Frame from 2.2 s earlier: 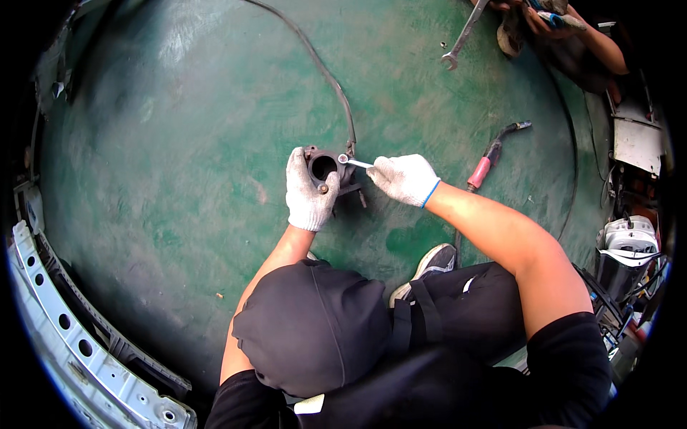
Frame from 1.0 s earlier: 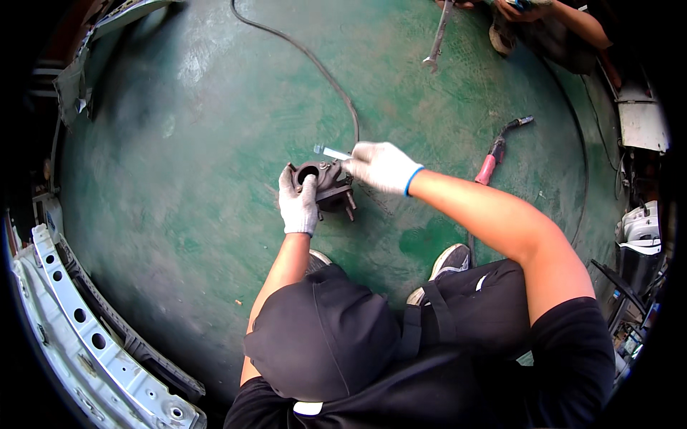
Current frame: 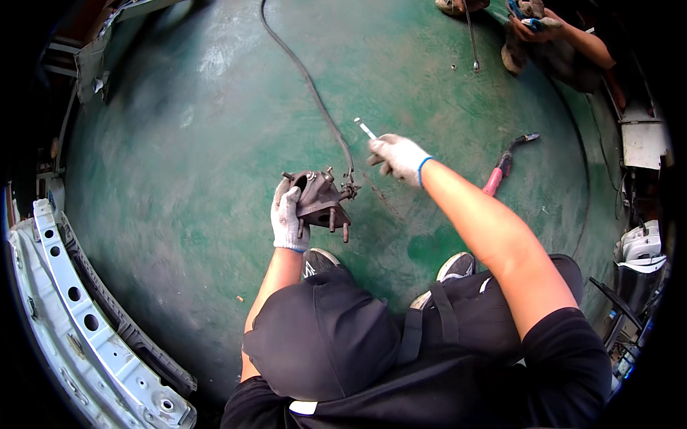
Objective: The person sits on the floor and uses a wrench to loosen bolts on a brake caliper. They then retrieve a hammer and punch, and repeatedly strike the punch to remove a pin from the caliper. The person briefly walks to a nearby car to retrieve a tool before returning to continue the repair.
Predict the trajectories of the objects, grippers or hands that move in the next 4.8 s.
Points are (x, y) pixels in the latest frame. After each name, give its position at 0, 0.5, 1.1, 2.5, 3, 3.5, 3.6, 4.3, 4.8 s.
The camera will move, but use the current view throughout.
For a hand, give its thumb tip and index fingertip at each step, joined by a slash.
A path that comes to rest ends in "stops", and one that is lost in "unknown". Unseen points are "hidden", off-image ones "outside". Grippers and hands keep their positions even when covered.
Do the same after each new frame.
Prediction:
dark cast metal housing with studs: (318, 199) (302, 195) (307, 193) stops
small silver combination wrench: (369, 133) (434, 113) (329, 187) (336, 186) (337, 184) (338, 185) (338, 185) (337, 182) (331, 187)
welding ground clamp with black cable: (350, 190) (449, 161) (456, 161) stops
small steel nut: (328, 171) (323, 176) stops
left hand: (297, 187)/(297, 171) (289, 180)/(274, 169) (325, 203)/(281, 172) (318, 188)/(294, 173) (321, 188)/(295, 172) (321, 191)/(294, 173) (321, 191)/(293, 173) (318, 186)/(290, 170) (324, 194)/(289, 173)
right hand: (369, 144)/(370, 153) (433, 128)/(443, 125) (339, 199)/(343, 186) (340, 193)/(355, 196) (341, 191)/(356, 195) (342, 191)/(357, 194) (342, 191)/(357, 194) (341, 186)/(356, 191) (335, 194)/(338, 205)

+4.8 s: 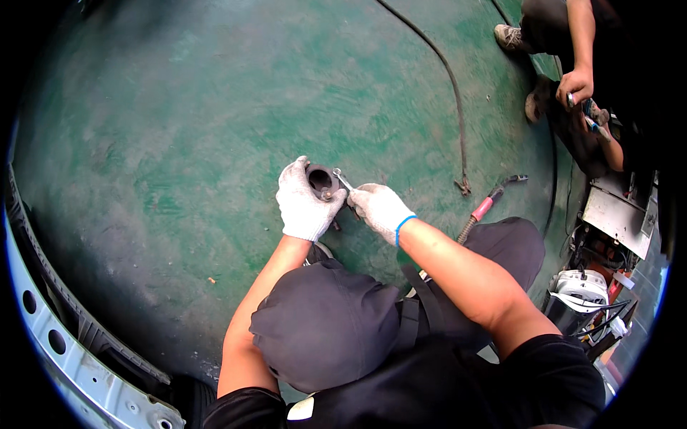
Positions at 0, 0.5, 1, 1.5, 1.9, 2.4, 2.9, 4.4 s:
dark cast metal housing with studs: (324, 184) (327, 187) (325, 186) (326, 186) (324, 189) (321, 188) (323, 191) (371, 256)
small silver combination wrench: (348, 186) (345, 191) (353, 182) (358, 157) (360, 171) (352, 186) (377, 154) (447, 232)
small steel nut: (337, 172) (339, 174) (337, 173) (336, 173) (337, 173) (342, 178) (355, 169) (355, 169)
left hand: (337, 191)/(302, 158) (336, 193)/(305, 165) (337, 194)/(306, 162) (337, 193)/(304, 162) (336, 193)/(301, 162) (334, 194)/(298, 162) (335, 196)/(301, 165) (383, 275)/(371, 214)
right hand: (353, 196)/(350, 206) (342, 195)/(343, 205) (358, 189)/(363, 192) (366, 167)/(368, 166) (368, 177)/(375, 173) (359, 194)/(364, 199) (385, 163)/(386, 160) (464, 243)/(459, 227)

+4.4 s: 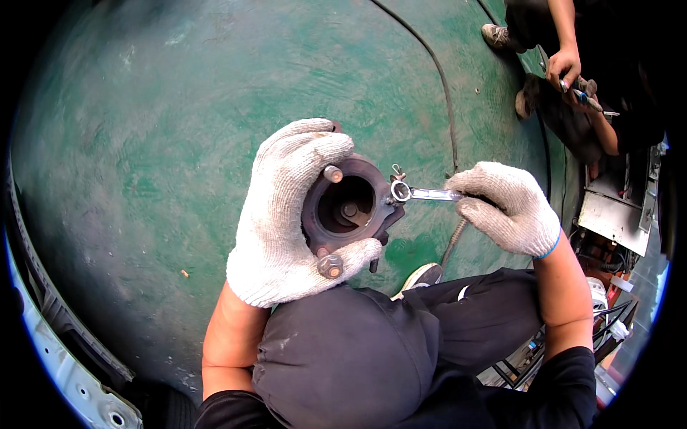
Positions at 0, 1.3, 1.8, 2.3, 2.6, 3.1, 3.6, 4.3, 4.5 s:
dark cast metal housing with studs: (350, 206) (340, 206) (343, 208) (344, 205) (345, 204) (337, 203) (312, 166) (324, 172) (326, 176)
small silver combination wrench: (442, 195) (453, 114) (464, 190) (418, 177) (417, 188) (427, 120) (416, 161) (406, 161) (406, 161)
left hand: (367, 239)/(348, 144) (360, 230)/(318, 147) (361, 235)/(325, 148) (360, 227)/(323, 154) (358, 217)/(323, 154) (357, 212)/(317, 158) (335, 173)/(286, 152) (328, 200)/(286, 174) (287, 206)/(264, 177)
right hand: (462, 207)/(455, 189) (468, 142)/(464, 129) (464, 210)/(456, 177) (448, 196)/(436, 176) (452, 196)/(437, 177) (451, 156)/(447, 136) (428, 168)/(429, 165) (439, 161)/(436, 151) (457, 166)/(452, 160)

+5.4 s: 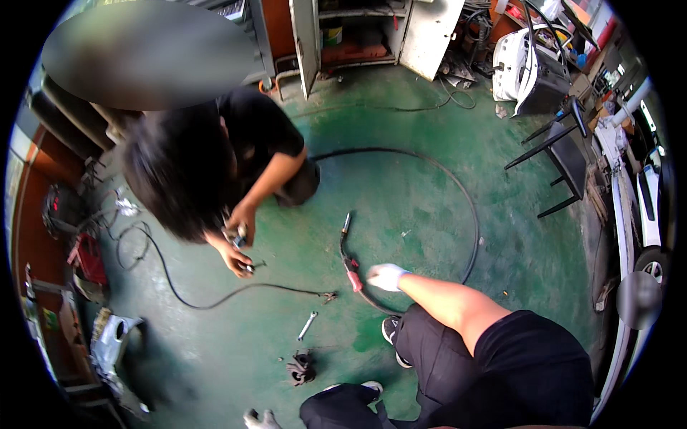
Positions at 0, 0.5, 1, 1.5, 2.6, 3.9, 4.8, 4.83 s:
long green-handled screwdriver: hidden hidden hidden hidden outside (434, 28) (565, 210) (559, 195)
left hand: (267, 411)/(251, 410) outside (329, 296)/(310, 301) (306, 141)/(292, 157) (354, 56)/(348, 66) (452, 66)/(459, 74) (563, 211)/(559, 207) (557, 201)/(551, 193)
right hand: (366, 283)/(367, 279) (512, 306)/(510, 315) (512, 247)/(508, 255) (464, 64)/(461, 71) outside (423, 1)/(415, 13) (591, 343)/(572, 348) (588, 351)/(570, 355)

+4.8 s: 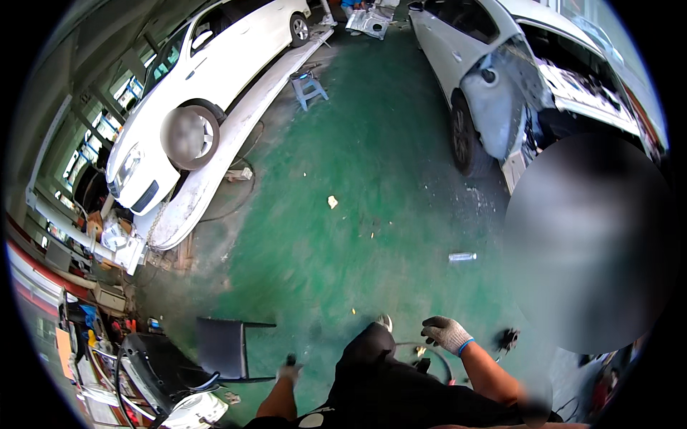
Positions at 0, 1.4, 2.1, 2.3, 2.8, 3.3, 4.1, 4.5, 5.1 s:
long green-handled screwdriver: (291, 361) hidden (323, 76) (324, 68) (326, 52) (325, 42) (317, 32) (325, 32) (337, 23)
left hand: (303, 365)/(295, 365) (331, 130)/(329, 132) (329, 73)/(328, 75) (337, 68)/(337, 72) (328, 51)/(328, 53) (329, 42)/(329, 43) (318, 31)/(318, 32) (330, 33)/(329, 35) (337, 24)/(336, 24)
right hand: (426, 332)/(425, 326) (408, 103)/(410, 104) (394, 82)/(397, 85) (394, 54)/(395, 55) (382, 50)/(382, 52) (363, 38)/(364, 42) (356, 25)/(358, 28) (362, 29)/(362, 30) (353, 28)/(354, 28)

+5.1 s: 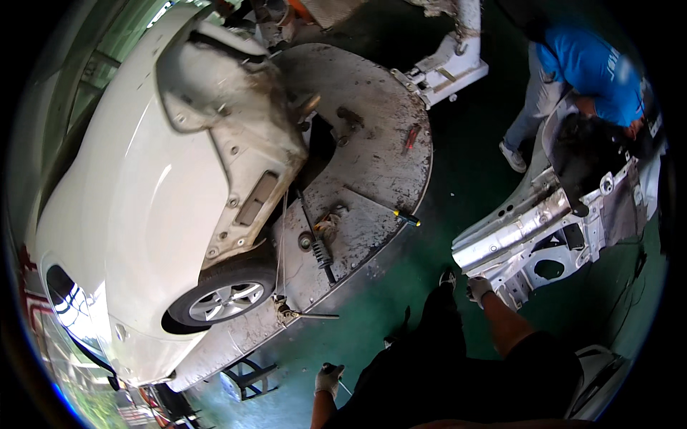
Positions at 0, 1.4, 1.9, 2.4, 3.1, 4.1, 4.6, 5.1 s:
long green-handled screwdriver: (337, 379) outside outside outside outside hidden hidden hidden
white car front door: (138, 386) (138, 386) (146, 386) (143, 390) (169, 428) (147, 412) (135, 402) hidden
left hand: (342, 366)/(338, 370) outside outside outside outside unknown
right hand: (467, 281)/(467, 284) (172, 356)/(172, 350) (127, 361)/(121, 360) (162, 425)/(161, 423) (163, 395)/(161, 389) (204, 384)/(205, 380) (242, 387)/(248, 383) (322, 416)/(324, 413)

